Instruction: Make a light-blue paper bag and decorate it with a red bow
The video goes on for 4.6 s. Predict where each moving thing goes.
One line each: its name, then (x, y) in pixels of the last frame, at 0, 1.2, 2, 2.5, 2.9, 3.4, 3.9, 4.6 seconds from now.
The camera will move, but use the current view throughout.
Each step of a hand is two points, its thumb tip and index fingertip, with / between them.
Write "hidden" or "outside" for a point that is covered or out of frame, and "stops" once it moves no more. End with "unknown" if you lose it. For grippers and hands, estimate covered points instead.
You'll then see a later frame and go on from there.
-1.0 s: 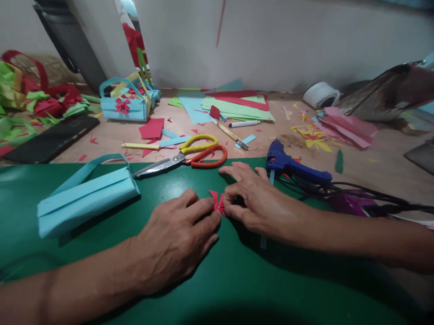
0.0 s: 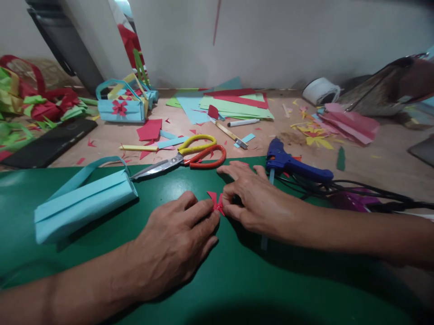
right hand: (227, 202)/(231, 214) (227, 200)/(232, 213) (226, 199)/(228, 207) (228, 201)/(223, 208) (228, 197)/(221, 206) (233, 199)/(232, 204) (233, 205)/(229, 207) (234, 206)/(233, 211)

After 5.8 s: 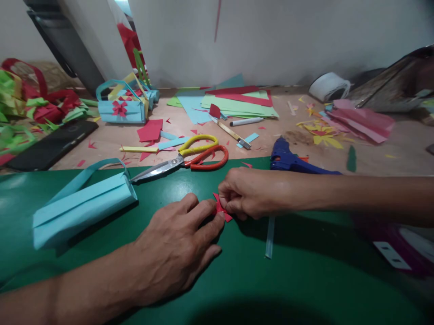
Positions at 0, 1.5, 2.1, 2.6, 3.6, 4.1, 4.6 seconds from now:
blue hot glue gun: (288, 159) (288, 159) (288, 159) (288, 159) (288, 160) (288, 160) (419, 118)
left hand: (220, 246)/(226, 223) (224, 247)/(226, 220) (224, 250)/(226, 222) (212, 230)/(221, 221) (225, 244)/(226, 226) (228, 256)/(223, 226) (226, 254)/(225, 224)
right hand: (237, 211)/(234, 217) (235, 200)/(240, 212) (246, 228)/(227, 216) (243, 230)/(226, 215) (301, 170)/(292, 155) (311, 170)/(288, 148) (350, 142)/(333, 142)

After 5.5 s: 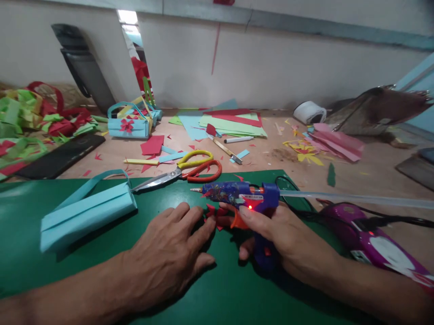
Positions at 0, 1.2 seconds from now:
blue hot glue gun: (248, 200) (296, 223)
right hand: (235, 207)/(217, 201) (277, 239)/(278, 253)

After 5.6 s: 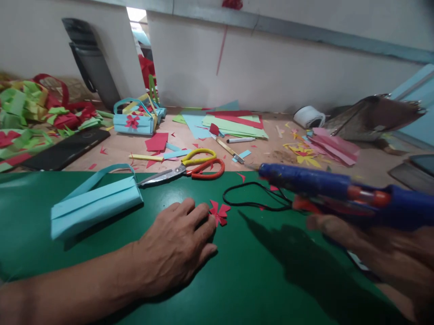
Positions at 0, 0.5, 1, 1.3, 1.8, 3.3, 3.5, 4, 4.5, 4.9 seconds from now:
blue hot glue gun: hidden (273, 175) (270, 184) (276, 185) stops

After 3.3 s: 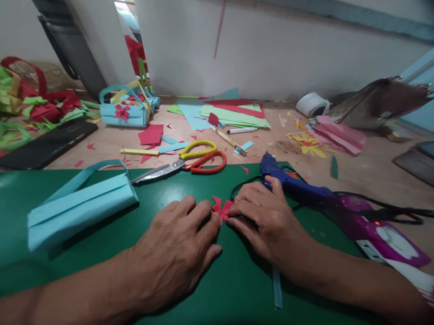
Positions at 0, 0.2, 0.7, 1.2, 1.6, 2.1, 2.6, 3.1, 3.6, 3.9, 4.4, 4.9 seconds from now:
red paper bow: (222, 210) (222, 210) (223, 210) (222, 210) (221, 210) (221, 215) (222, 215) (220, 215) (222, 217) (224, 218) (233, 193) (240, 201)
left hand: (219, 243)/(218, 228) (220, 245)/(219, 229) (220, 244)/(218, 230) (219, 245)/(218, 229) (219, 246)/(218, 230) (219, 246)/(220, 232) (219, 241)/(221, 232) (210, 229)/(215, 230) (201, 209)/(203, 220) (204, 212)/(207, 220) (208, 199)/(210, 196) (225, 193)/(222, 195)
right hand: (230, 213)/(232, 220) (230, 213)/(233, 222) (231, 214)/(232, 223) (231, 214)/(229, 222) (232, 214)/(228, 220) (235, 216)/(229, 225) (235, 228)/(228, 224) (240, 203)/(234, 207) (238, 195)/(229, 194) (234, 202)/(225, 200) (242, 194)/(244, 202) (248, 204)/(250, 204)

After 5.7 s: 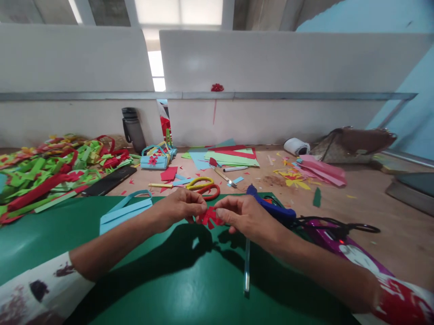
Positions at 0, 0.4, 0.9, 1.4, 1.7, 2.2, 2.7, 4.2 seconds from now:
red paper bow: (210, 218) (215, 219) (216, 211) (215, 218) (215, 222) (214, 223) (212, 223) (211, 219)
left hand: (211, 210)/(205, 217) (218, 211)/(210, 218) (212, 202)/(215, 215) (216, 215)/(215, 225) (218, 216)/(217, 228) (217, 219)/(214, 226) (216, 218)/(214, 224) (216, 212)/(212, 221)
right hand: (214, 212)/(212, 216) (219, 216)/(218, 218) (219, 207)/(220, 210) (218, 212)/(214, 213) (221, 217)/(215, 219) (221, 214)/(216, 221) (219, 215)/(216, 222) (226, 209)/(212, 211)

